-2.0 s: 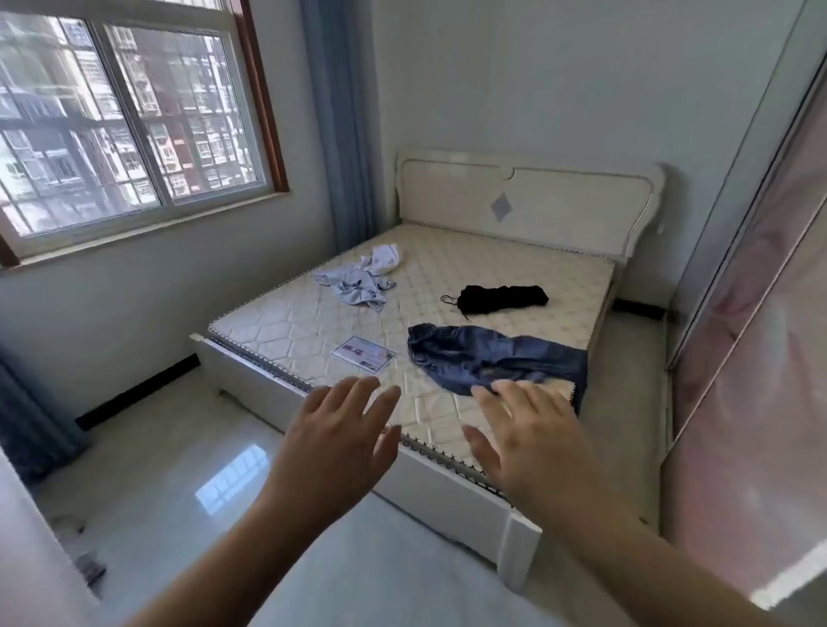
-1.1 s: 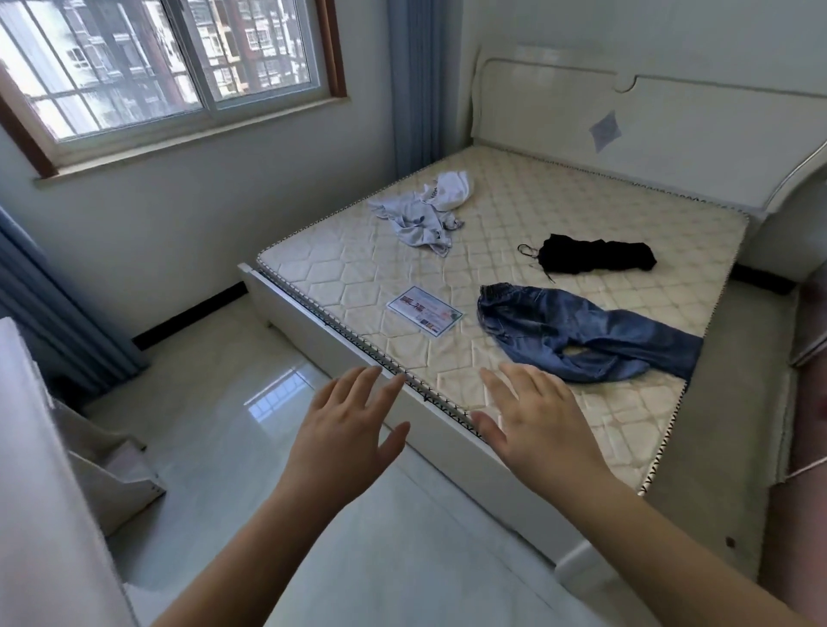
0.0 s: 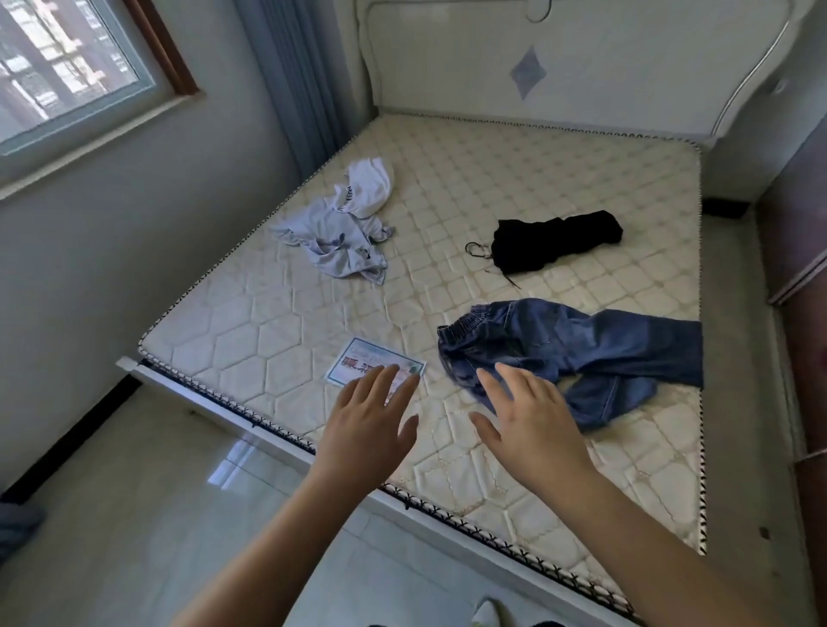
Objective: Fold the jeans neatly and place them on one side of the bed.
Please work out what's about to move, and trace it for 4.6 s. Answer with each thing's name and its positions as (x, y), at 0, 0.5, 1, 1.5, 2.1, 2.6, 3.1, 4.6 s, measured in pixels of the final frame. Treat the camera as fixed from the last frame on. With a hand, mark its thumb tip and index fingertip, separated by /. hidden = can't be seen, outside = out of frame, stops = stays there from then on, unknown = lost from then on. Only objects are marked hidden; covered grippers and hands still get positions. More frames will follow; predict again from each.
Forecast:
blue jeans: (563, 346) (563, 346) (563, 346) (561, 357) (569, 360) (580, 357) (590, 355) (454, 201)
left hand: (414, 419)/(411, 377) (400, 343)/(406, 316) (382, 331)/(391, 311) (396, 336)/(402, 315) (397, 352)/(404, 334) (454, 348)/(463, 330) (498, 351)/(516, 316) outside
right hand: (474, 411)/(486, 372) (445, 348)/(464, 325) (423, 328)/(437, 313) (433, 335)/(443, 320) (454, 343)/(467, 344) (520, 328)/(523, 322) (563, 275)/(564, 260) outside

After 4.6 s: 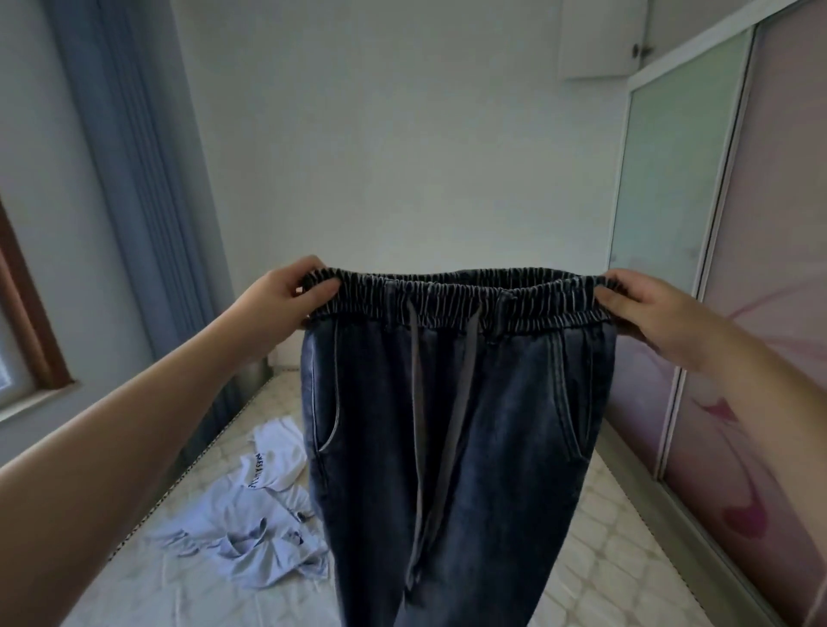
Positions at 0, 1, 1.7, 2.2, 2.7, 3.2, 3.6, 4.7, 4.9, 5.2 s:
blue jeans: (459, 472) (474, 439) (483, 463) (477, 485) (482, 499) (498, 508) (500, 523) (493, 587) (517, 563) (617, 489)
left hand: (338, 286)/(331, 297) (348, 286)/(353, 294) (456, 310)/(444, 333) (466, 325)/(444, 340) (456, 337)/(449, 346) (424, 401)/(424, 343) (475, 446)/(472, 313) (454, 442)/(451, 428) (441, 432)/(442, 416) (469, 444)/(465, 425)
right hand: (594, 293)/(581, 300) (594, 261)/(584, 269) (504, 316)/(529, 321) (490, 380)/(458, 344) (499, 393)/(492, 381) (496, 378)/(498, 353) (465, 393)/(475, 358) (544, 544)/(523, 548) (598, 518)/(584, 517) (735, 416)/(728, 418)

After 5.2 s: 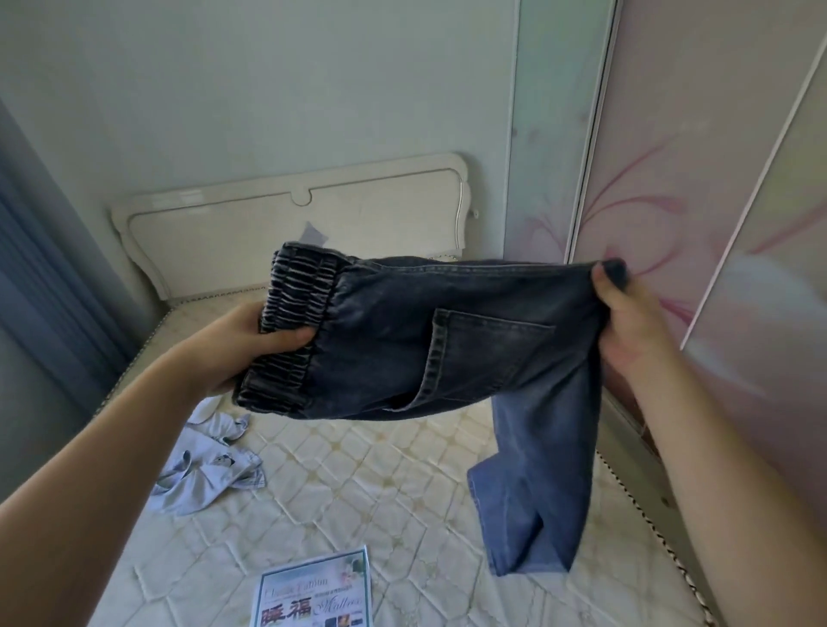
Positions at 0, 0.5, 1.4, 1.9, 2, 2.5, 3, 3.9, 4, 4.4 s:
blue jeans: (498, 356) (526, 432) (410, 614) outside stops
left hand: (311, 344)/(320, 324) (377, 427)/(376, 416) outside outside outside outside outside outside outside outside/(439, 625)
right hand: (587, 268)/(581, 271) (566, 304)/(569, 310) (364, 540)/(371, 525) (277, 559)/(277, 553) (270, 558)/(272, 554) (243, 603)/(249, 568) outside/(226, 609) (399, 615)/(402, 585) (409, 614)/(415, 587) (518, 601)/(533, 578)

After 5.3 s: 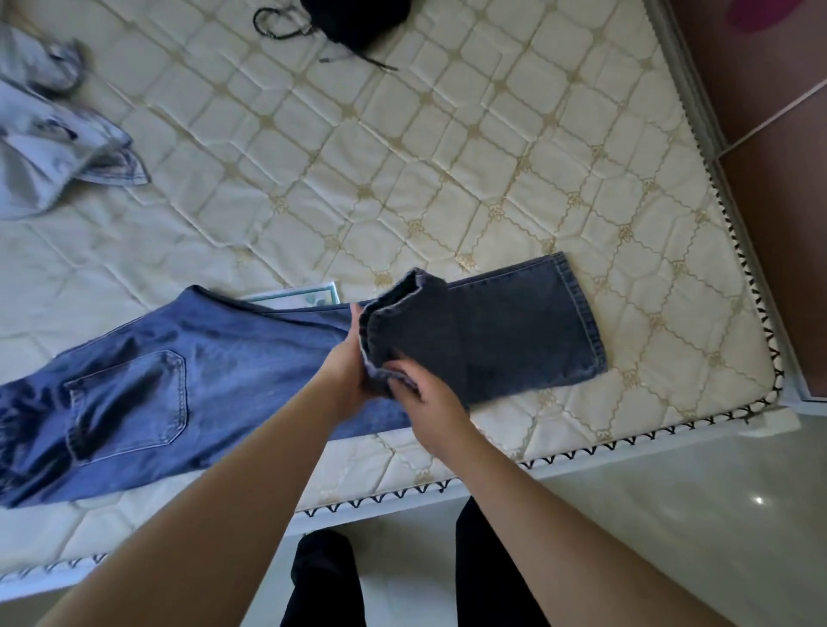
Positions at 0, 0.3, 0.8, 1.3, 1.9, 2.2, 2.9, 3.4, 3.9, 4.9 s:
blue jeans: (278, 368) (235, 372) (265, 381) (428, 355) (463, 353) (482, 353) (501, 356) (518, 355) (525, 360) (329, 373)
left hand: (359, 300)/(403, 333) (265, 363)/(271, 349) (332, 359)/(334, 340) (483, 303)/(485, 281) (528, 295)/(518, 284) (560, 270)/(559, 267) (578, 268)/(573, 262) (593, 277)/(589, 267) (588, 276)/(588, 256) (274, 431)/(236, 380)
right hand: (390, 383)/(375, 372) (264, 399)/(247, 391) (445, 372)/(441, 353) (581, 359)/(609, 342) (594, 368)/(606, 381) (622, 381)/(618, 392) (604, 351)/(620, 356) (626, 368)/(650, 382) (624, 365)/(641, 375) (316, 429)/(323, 394)

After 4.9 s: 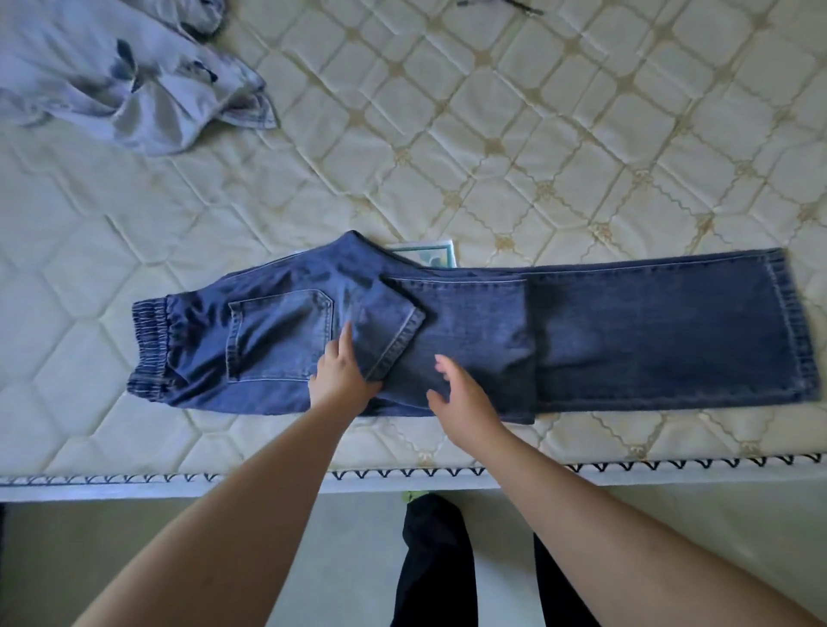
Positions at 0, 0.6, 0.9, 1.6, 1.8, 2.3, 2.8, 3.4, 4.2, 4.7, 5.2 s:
blue jeans: (433, 336) (428, 337) (422, 343) (481, 361) (508, 359) (517, 363) (552, 374) (486, 357) (486, 357) (462, 354) (467, 355)
left hand: (379, 385)/(346, 330) (431, 389)/(461, 374) (487, 325)/(488, 299) (759, 277)/(761, 275) (796, 255)/(798, 253) (764, 263)/(748, 252) (789, 281)/(776, 255) (706, 253)/(710, 245) (458, 305)/(461, 271) (427, 266)/(422, 258) (405, 242)/(394, 234)
right hand: (429, 389)/(435, 354) (456, 347)/(442, 351) (548, 356)/(543, 310) (749, 385)/(765, 388) (823, 366)/outside (787, 373)/(803, 382) outside (767, 372)/(780, 344) (611, 342)/(620, 308) (504, 305)/(503, 281) (481, 271)/(498, 271)

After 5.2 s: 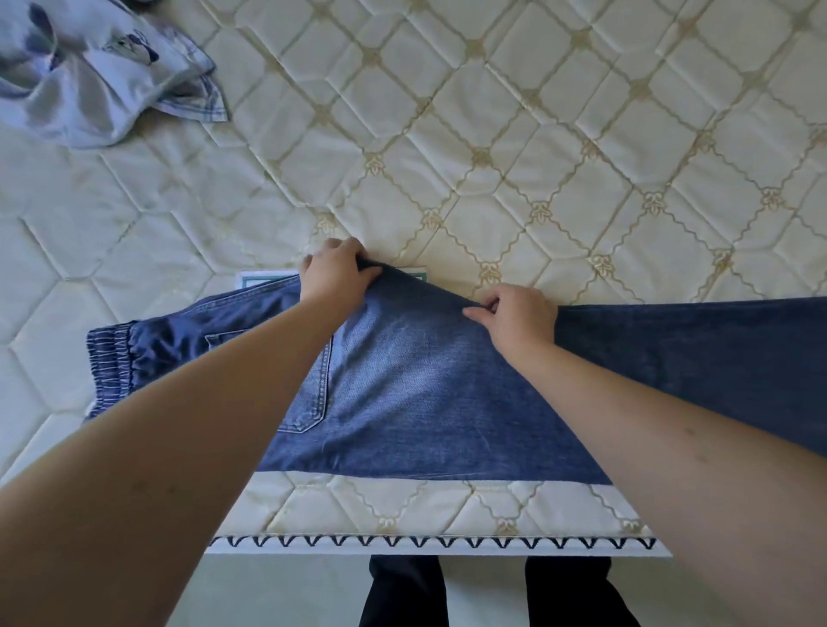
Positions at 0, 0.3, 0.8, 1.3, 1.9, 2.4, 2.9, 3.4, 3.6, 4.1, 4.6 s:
blue jeans: (446, 388) (446, 387) (436, 393) (428, 395) (433, 389) stops
left hand: (374, 267)/(361, 257) (361, 268)/(347, 263) (343, 297)/(345, 284) (329, 398)/(338, 356) (360, 357)/(348, 330) (351, 347)/(310, 300) (351, 350)/(310, 300) (301, 351)/(273, 306) (309, 377)/(321, 324) (479, 396)/(492, 347) (656, 424)/(666, 382)
right hand: (461, 307)/(481, 307) (479, 340)/(494, 305) (423, 353)/(417, 346) (426, 337)/(424, 361) (421, 357)/(426, 312) (454, 325)/(475, 285) (426, 350)/(429, 307) (423, 350)/(426, 304) (456, 357)/(461, 309) (625, 388)/(643, 347) outside

